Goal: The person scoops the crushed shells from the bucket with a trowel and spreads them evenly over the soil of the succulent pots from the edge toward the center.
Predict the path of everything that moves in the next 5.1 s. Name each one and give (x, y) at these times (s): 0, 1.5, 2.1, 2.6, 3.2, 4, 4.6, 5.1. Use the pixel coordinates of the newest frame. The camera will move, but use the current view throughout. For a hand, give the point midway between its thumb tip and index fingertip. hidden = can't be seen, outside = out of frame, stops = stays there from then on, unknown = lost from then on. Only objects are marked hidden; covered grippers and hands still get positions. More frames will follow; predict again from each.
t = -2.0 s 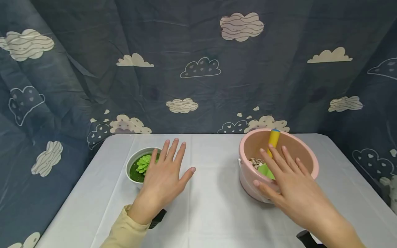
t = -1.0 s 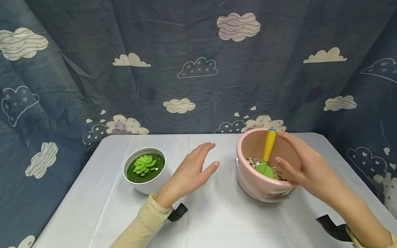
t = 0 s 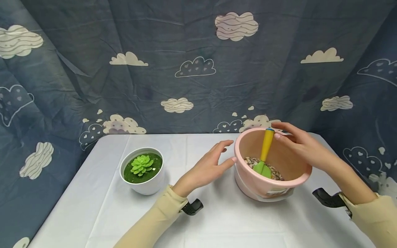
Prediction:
green trowel with yellow handle: (264, 156) (268, 157) (276, 148) (279, 140) (275, 145) (269, 144) stops
left hand: (240, 149) (251, 150) stops
right hand: (278, 131) (271, 139) (285, 131) (294, 131) (288, 139) (279, 136) stops

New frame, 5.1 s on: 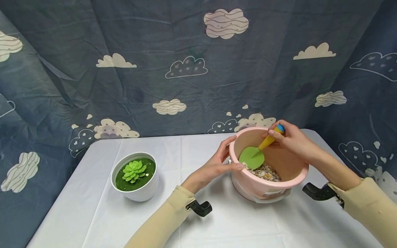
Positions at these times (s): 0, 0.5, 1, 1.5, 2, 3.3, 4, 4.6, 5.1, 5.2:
green trowel with yellow handle: (263, 145) (259, 151) (259, 156) (262, 157) (263, 157) (286, 158) (289, 157) stops
right hand: (273, 132) (266, 138) (266, 141) (265, 139) (266, 138) (304, 138) (315, 142) (321, 143) stops

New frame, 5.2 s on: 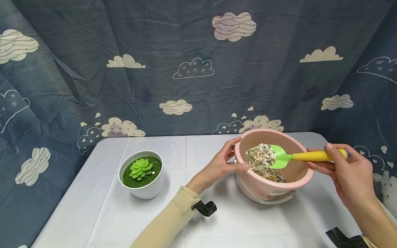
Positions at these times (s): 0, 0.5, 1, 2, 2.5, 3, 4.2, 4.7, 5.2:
green trowel with yellow handle: (297, 156) (297, 154) (295, 150) (276, 148) (266, 151) (252, 152) (222, 153) (210, 153) (196, 153)
left hand: (249, 150) (243, 150) (234, 150) (208, 151) (183, 153) (159, 157) (140, 168) stops
right hand: (327, 145) (330, 143) (329, 139) (312, 137) (300, 139) (285, 139) (251, 138) (238, 138) (222, 138)

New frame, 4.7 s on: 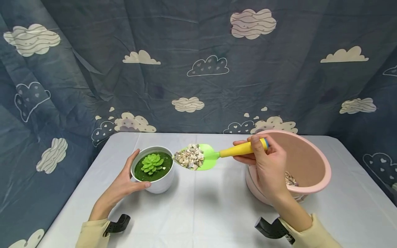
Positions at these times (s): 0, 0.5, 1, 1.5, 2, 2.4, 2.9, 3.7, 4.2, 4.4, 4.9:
green trowel with yellow handle: (223, 153) (208, 152) (194, 151) (191, 152) (189, 151) (182, 151) (177, 152) (175, 154) stops
right hand: (253, 139) (236, 138) (219, 137) (214, 139) (212, 138) (205, 138) (199, 140) (195, 143) stops

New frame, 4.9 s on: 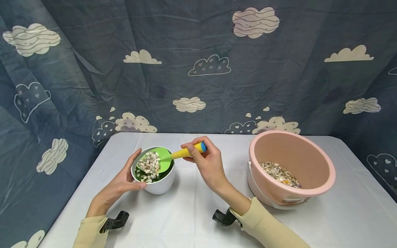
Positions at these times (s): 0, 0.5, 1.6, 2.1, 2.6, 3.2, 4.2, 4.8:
right hand: (194, 146) (194, 144) (190, 140) (187, 139) (185, 139) (182, 140) (192, 138) (190, 137)

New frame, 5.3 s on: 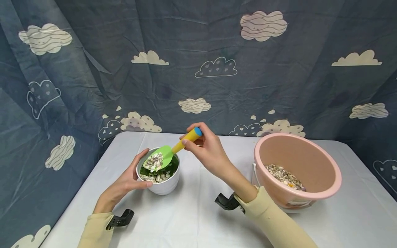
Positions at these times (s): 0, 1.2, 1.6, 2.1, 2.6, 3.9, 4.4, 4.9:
right hand: (190, 137) (183, 140) (186, 139) (194, 135) (192, 133) (179, 127) (179, 128) (188, 127)

